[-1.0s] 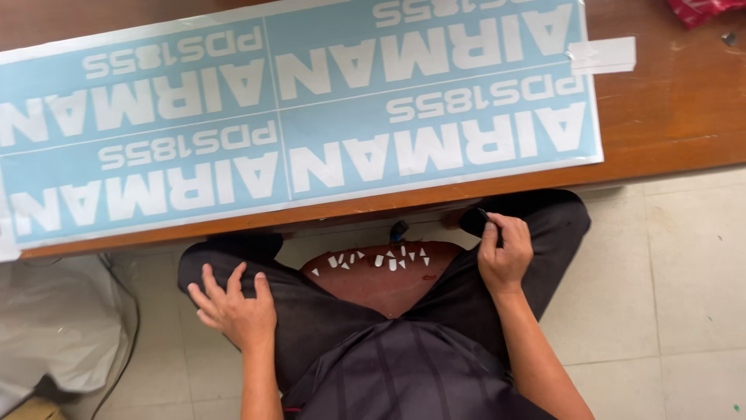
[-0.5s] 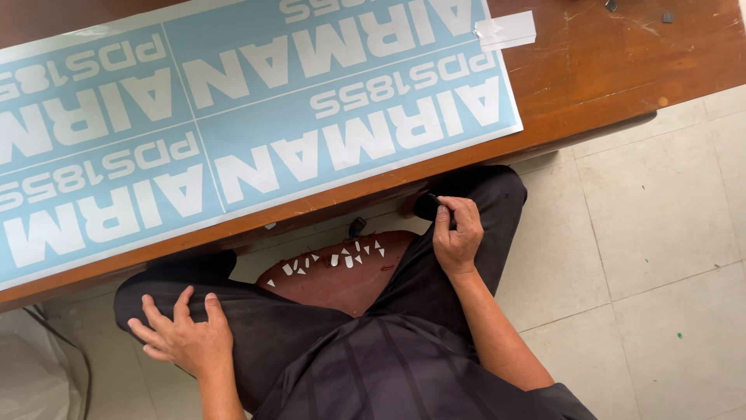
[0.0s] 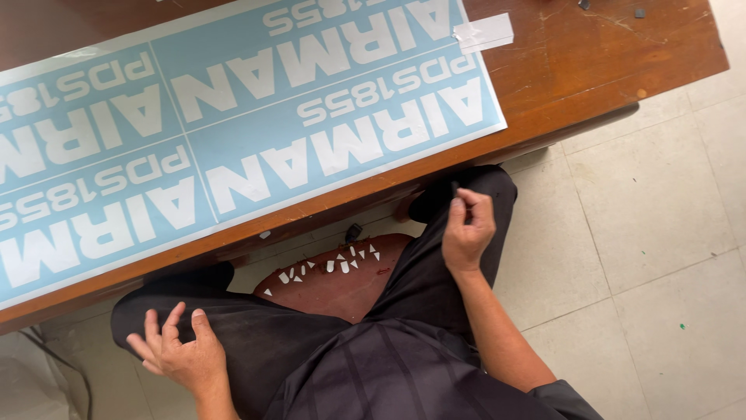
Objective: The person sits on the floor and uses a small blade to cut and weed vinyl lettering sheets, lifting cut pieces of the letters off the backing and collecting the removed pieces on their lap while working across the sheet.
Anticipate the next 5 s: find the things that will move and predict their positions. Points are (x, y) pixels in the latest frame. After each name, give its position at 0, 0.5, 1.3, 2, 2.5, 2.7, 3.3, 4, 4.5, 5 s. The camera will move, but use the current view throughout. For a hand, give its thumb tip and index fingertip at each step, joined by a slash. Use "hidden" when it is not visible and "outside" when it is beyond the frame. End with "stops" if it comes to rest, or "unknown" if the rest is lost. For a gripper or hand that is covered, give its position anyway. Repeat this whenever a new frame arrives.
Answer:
small grey cutter blade: (457, 191) (435, 63) (377, 22) (369, 39) (367, 32) (370, 33) (378, 35) stops
left hand: (199, 312)/(187, 307) (252, 132)/(248, 117) (335, 28)/(337, 21) (339, 29)/(338, 21) (334, 30)/(326, 36) (333, 26)/(335, 17) (349, 37)/(346, 21) (348, 31)/(347, 19) (352, 39)/(350, 23) (357, 41)/(355, 30)
right hand: (459, 196)/(458, 192) (436, 73)/(432, 64) (392, 23)/(379, 19) (385, 39)/(377, 41) (382, 29)/(382, 41) (382, 28)/(375, 34) (390, 32)/(379, 32) stops

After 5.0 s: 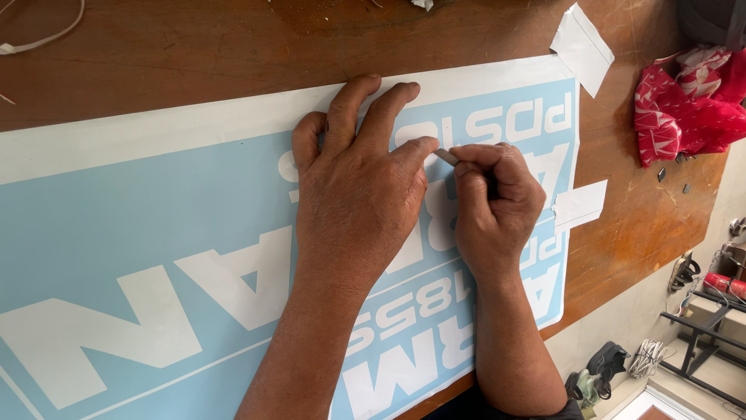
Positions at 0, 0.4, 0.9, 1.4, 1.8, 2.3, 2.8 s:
small grey cutter blade: (450, 159) (445, 159) (461, 156) (457, 142) (612, 354) (501, 395) (502, 387)
tiny white vinyl scrap: (429, 160) (425, 158) (429, 160) (412, 132) hidden hidden hidden
left hand: (422, 170)/(424, 151) (418, 164)/(423, 144) (427, 163)/(417, 163) (402, 143)/(396, 141) (299, 195)/(295, 186) outside (327, 388)/(321, 381)
right hand: (467, 164)/(453, 156) (464, 165)/(449, 157) (482, 162)/(466, 154) (474, 153)/(462, 147) (608, 360)/(616, 367) (512, 401)/(510, 395) (507, 391)/(504, 386)

